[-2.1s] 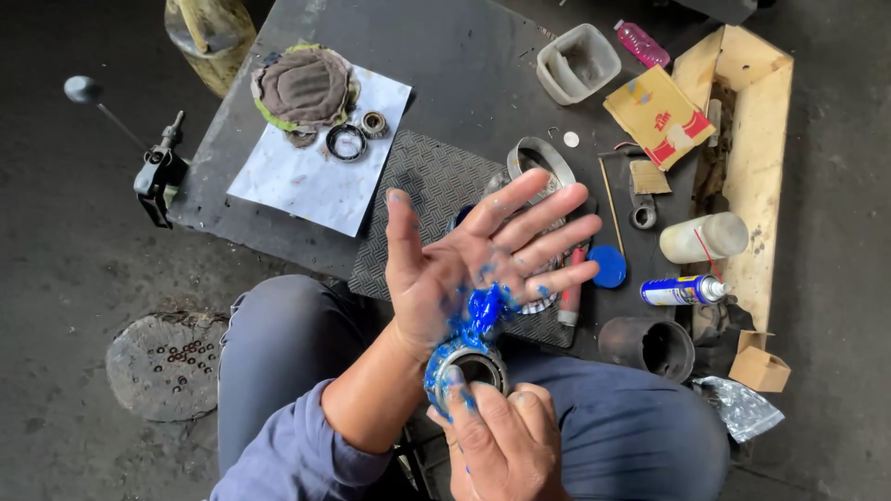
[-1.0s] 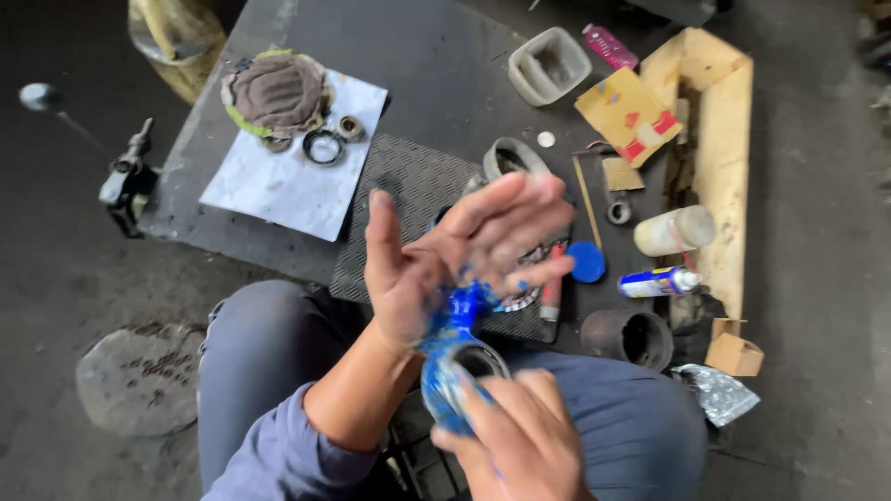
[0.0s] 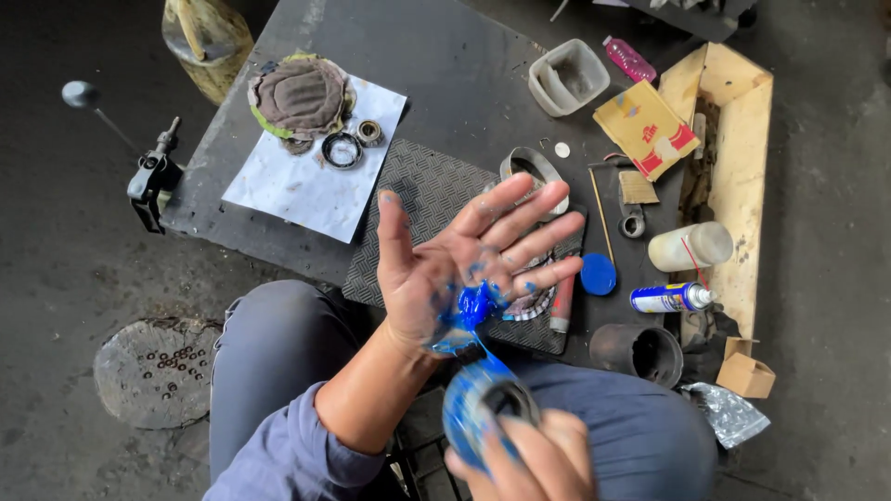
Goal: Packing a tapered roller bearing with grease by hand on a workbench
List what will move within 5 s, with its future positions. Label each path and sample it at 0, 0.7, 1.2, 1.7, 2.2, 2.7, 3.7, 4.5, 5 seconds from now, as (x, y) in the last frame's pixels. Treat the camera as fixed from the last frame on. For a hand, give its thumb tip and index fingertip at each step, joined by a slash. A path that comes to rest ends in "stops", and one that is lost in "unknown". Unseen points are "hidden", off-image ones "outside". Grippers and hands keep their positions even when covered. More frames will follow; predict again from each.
tapered roller bearing coated in blue grease: (489, 409) (474, 381) (485, 402) (461, 371) (484, 362) (509, 331) (498, 379) (478, 384) (474, 360)
left hand: (386, 198)/(529, 181) (395, 195)/(538, 175) (399, 194)/(551, 185) (403, 205)/(547, 195) (394, 192)/(536, 174) (415, 207)/(499, 150) (370, 182)/(489, 138) (387, 195)/(517, 158) (414, 186)/(558, 177)
right hand: (446, 444)/(484, 432) (439, 415)/(467, 388) (456, 437)/(485, 410) (429, 403)/(440, 370) (457, 406)/(482, 360) (530, 342)/(524, 333) (463, 419)/(511, 385) (441, 418)/(467, 387) (446, 396)/(460, 363)

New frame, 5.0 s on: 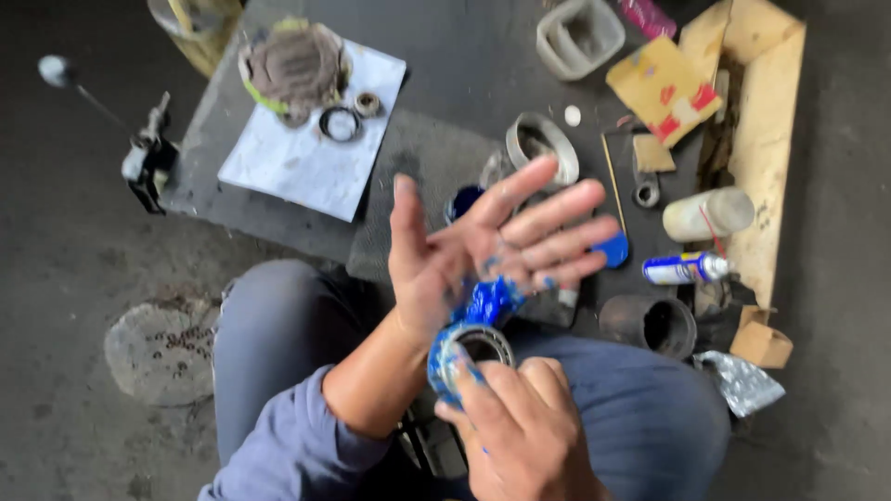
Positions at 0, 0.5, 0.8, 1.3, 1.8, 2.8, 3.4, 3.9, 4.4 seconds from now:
tapered roller bearing coated in blue grease: (471, 363) (469, 383) (526, 382) (535, 345) (505, 335) (539, 458) (497, 409) (515, 436) (500, 389)
left hand: (402, 184)/(554, 168) (396, 197)/(538, 172) (383, 194)/(515, 157) (513, 286)/(529, 171) (422, 243)/(496, 200) (441, 229)/(570, 197) (423, 215)/(572, 190) (415, 207)/(547, 179) (445, 217)/(572, 203)
right hand: (442, 401)/(456, 368) (440, 416)/(455, 394) (530, 417)/(557, 369) (576, 349)/(601, 285) (480, 358)/(501, 338) (510, 493)/(539, 464) (465, 446)/(492, 415) (489, 472)/(514, 447) (475, 423)/(483, 395)

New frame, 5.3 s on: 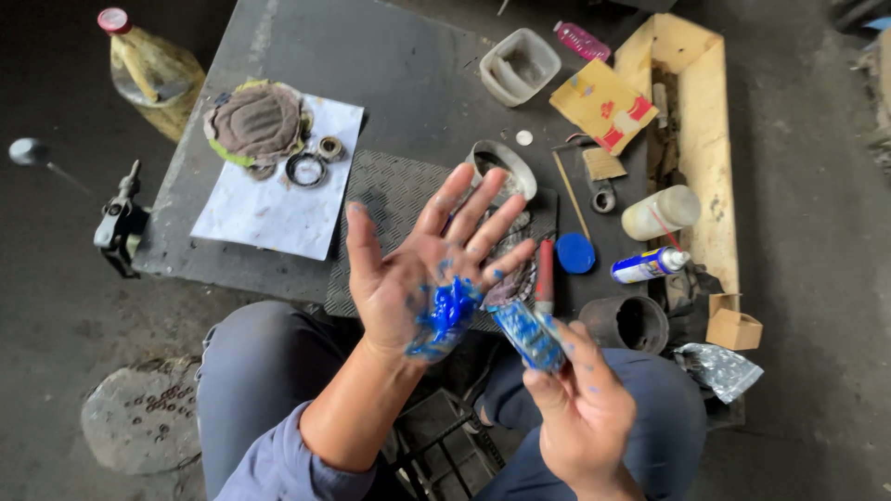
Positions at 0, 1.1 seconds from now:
tapered roller bearing coated in blue grease: (528, 335) (475, 336)
left hand: (355, 209)/(472, 167) (443, 235)/(440, 163)
right hand: (534, 374)/(553, 327) (502, 322)/(507, 331)

